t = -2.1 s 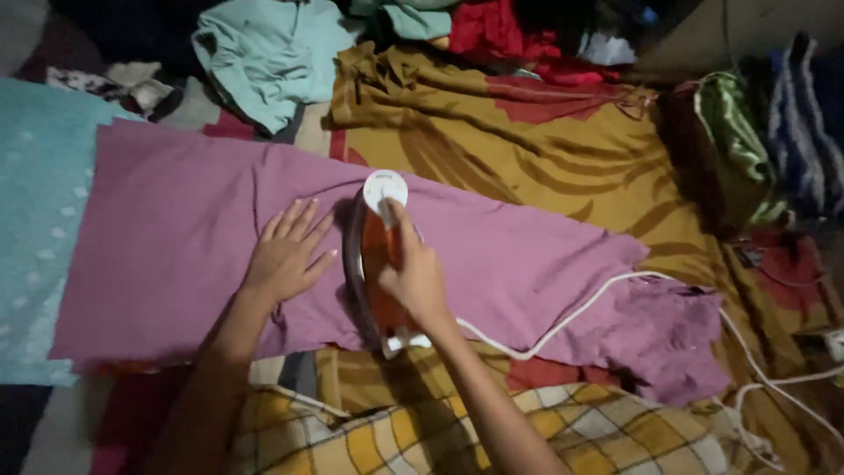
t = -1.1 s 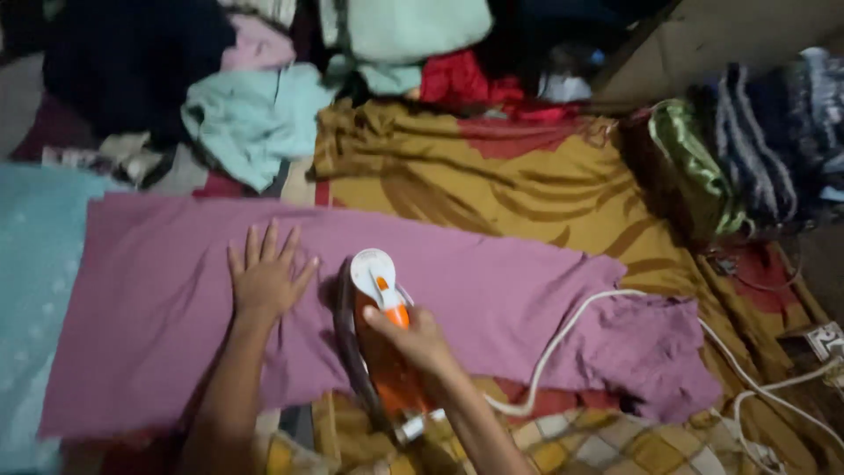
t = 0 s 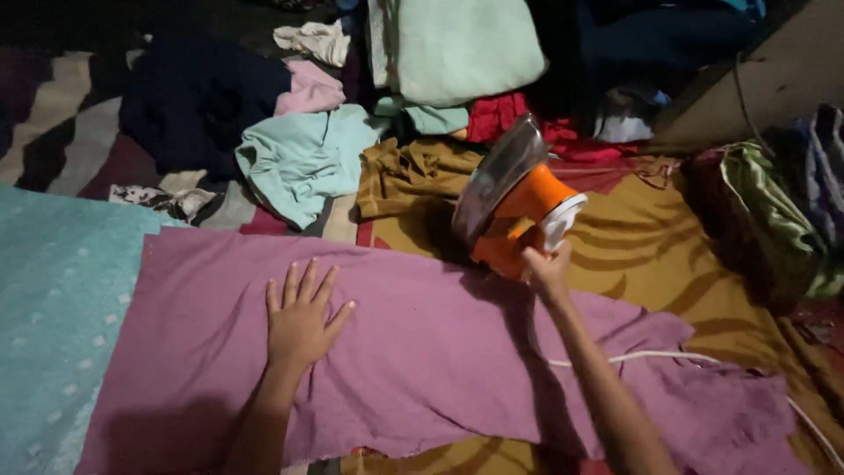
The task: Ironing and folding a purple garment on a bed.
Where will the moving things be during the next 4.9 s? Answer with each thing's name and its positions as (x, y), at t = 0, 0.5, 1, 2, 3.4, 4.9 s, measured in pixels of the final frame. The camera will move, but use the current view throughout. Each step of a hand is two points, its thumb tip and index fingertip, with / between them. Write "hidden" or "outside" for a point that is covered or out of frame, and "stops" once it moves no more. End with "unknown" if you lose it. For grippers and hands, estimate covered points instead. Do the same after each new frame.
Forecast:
orange and white electric iron: (517, 201) (579, 219) (580, 237) (589, 236) stops
purple garment: (409, 359) (409, 359) (409, 359) (592, 374) (473, 375) (551, 221)
left hand: (351, 307)/(334, 267) (351, 302)/(336, 263) (360, 284)/(338, 257) (640, 387)/(636, 338) (328, 290)/(334, 273) unknown
right hand: (534, 249)/(543, 243) (566, 258)/(562, 253) (573, 287)/(581, 278) (705, 282)/(705, 259) (702, 382)/(687, 358) outside

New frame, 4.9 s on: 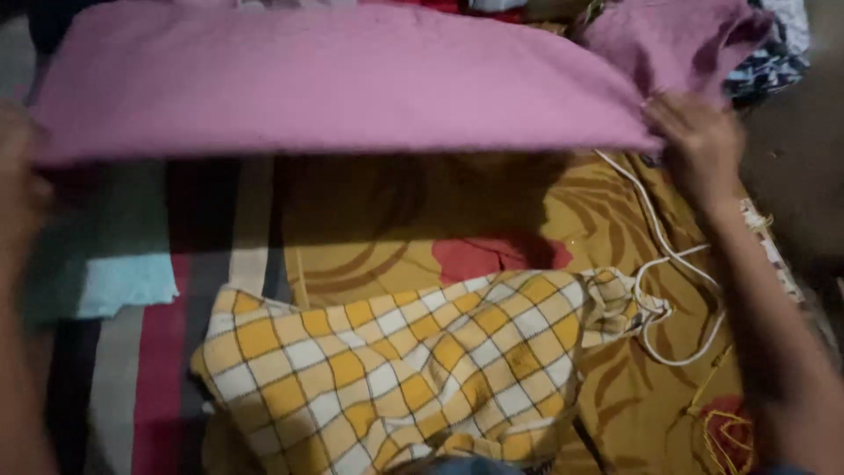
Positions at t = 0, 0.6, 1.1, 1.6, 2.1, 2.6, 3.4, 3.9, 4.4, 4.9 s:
purple garment: (382, 82) (363, 238) (361, 239) (374, 247) (374, 247) (374, 247) (374, 247) (374, 247) (403, 230) (419, 231)
right hand: (672, 126)/(648, 114) (569, 241)/(561, 224) (488, 217)/(487, 185) (432, 250)/(441, 223) (456, 249)/(466, 219) (511, 234)/(521, 209) (584, 228)/(600, 212) (564, 185)/(574, 166) (576, 145)/(584, 139) (549, 150)/(562, 150)

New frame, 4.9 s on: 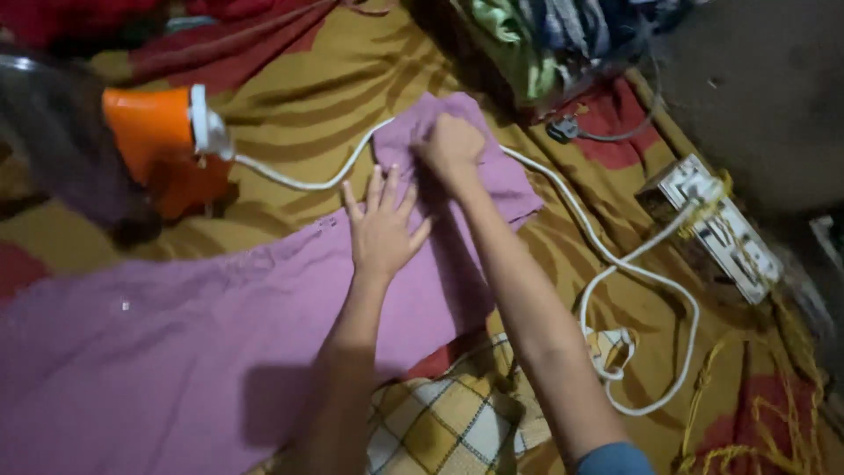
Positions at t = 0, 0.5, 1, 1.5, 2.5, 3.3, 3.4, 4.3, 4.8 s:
purple garment: (211, 343) (203, 353) (203, 353) (203, 353) (86, 432) (1, 426) (63, 417) stops
left hand: (431, 223)/(415, 184) (425, 221)/(410, 188) (395, 231)/(391, 193) (178, 335)/(137, 300) outside outside outside outside outside
right hand: (419, 136)/(438, 133) (395, 148)/(405, 116) (414, 176)/(423, 143) (175, 316)/(169, 266) (23, 392)/(38, 355) outside outside outside outside

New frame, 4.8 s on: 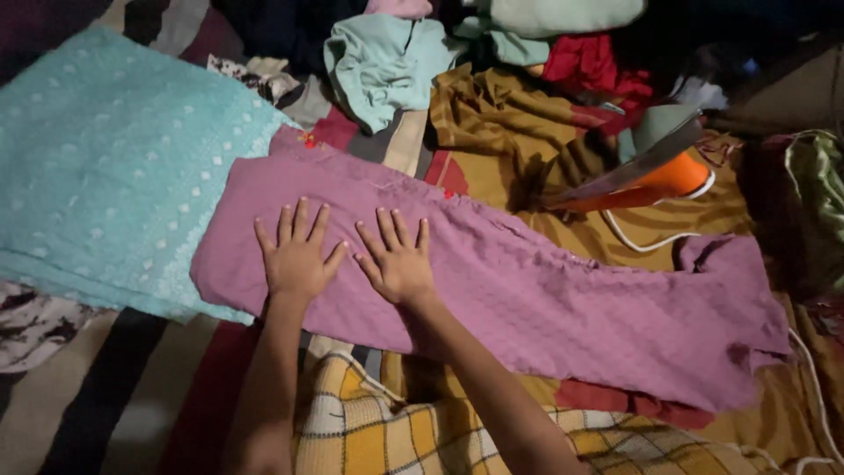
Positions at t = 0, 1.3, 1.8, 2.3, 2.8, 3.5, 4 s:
orange and white electric iron: (640, 172) (640, 172) (640, 172) (640, 172) (602, 171) (660, 143) (604, 322)
left hand: (343, 246)/(323, 206) (356, 228)/(337, 193) (494, 274)/(484, 241) (493, 271)/(485, 239) (493, 271)/(483, 238) (481, 264)/(457, 233) (479, 269)/(457, 239)
right hand: (358, 257)/(360, 222) (479, 275)/(498, 244) (526, 274)/(536, 251) (644, 191)/(679, 181) (599, 197)/(610, 176) (680, 109)/(697, 95) (595, 284)/(597, 280)

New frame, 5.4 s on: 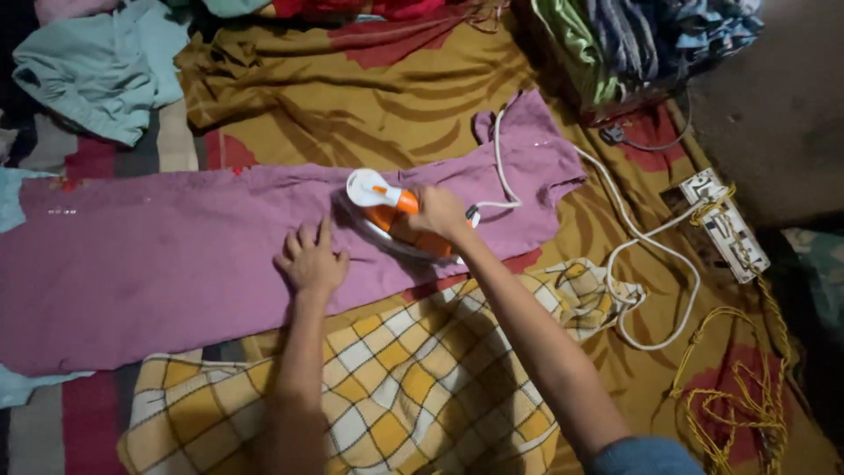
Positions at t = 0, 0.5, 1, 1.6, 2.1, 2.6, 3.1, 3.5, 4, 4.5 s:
orange and white electric iron: (405, 219) (401, 223) (399, 240) (400, 248) (389, 218) (403, 260) (387, 212) (423, 260) (420, 205) (451, 261)
left hand: (350, 249)/(330, 224) (362, 294)/(315, 225) stops
right hand: (410, 215)/(414, 200) (406, 215)/(407, 202) (406, 231)/(404, 215) (406, 241)/(407, 228) (396, 215)/(395, 199) (408, 255)/(410, 241) (394, 206)/(398, 191) (425, 255)/(430, 240) (419, 196)/(423, 179) (452, 261)/(459, 239)

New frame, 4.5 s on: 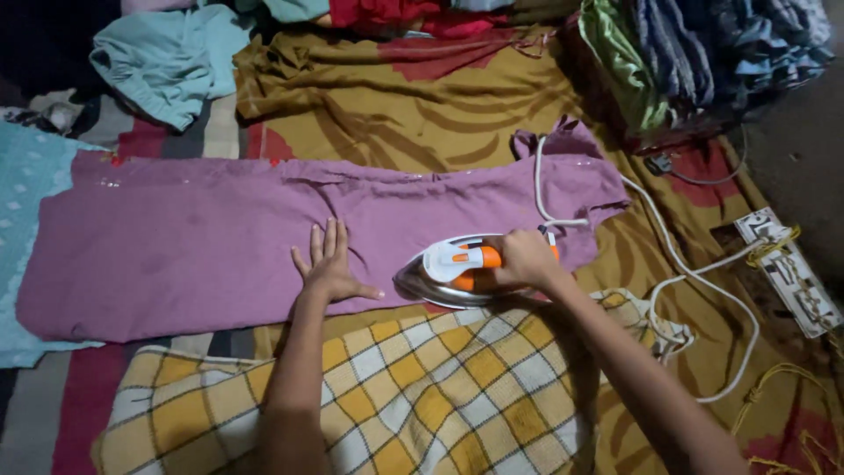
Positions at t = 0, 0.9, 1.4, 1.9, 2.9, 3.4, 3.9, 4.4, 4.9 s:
orange and white electric iron: (475, 270) (483, 234) (486, 216) (504, 235) (520, 235) (519, 206) (516, 227) (505, 214) (492, 218)
left hand: (379, 301)/(337, 219) (379, 295)/(337, 217) (377, 298)/(339, 219) (385, 291)/(345, 212) (383, 294)/(340, 214) (379, 291)/(337, 212) (397, 240)/(352, 201) (403, 234)/(392, 206) (370, 240)/(360, 211)
right hand: (475, 270)/(485, 248) (499, 233)/(497, 217) (496, 212)/(496, 192) (521, 230)/(515, 213) (534, 232)/(530, 214) (538, 203)/(535, 189) (529, 221)/(529, 207) (524, 213)/(521, 198) (505, 211)/(506, 198)

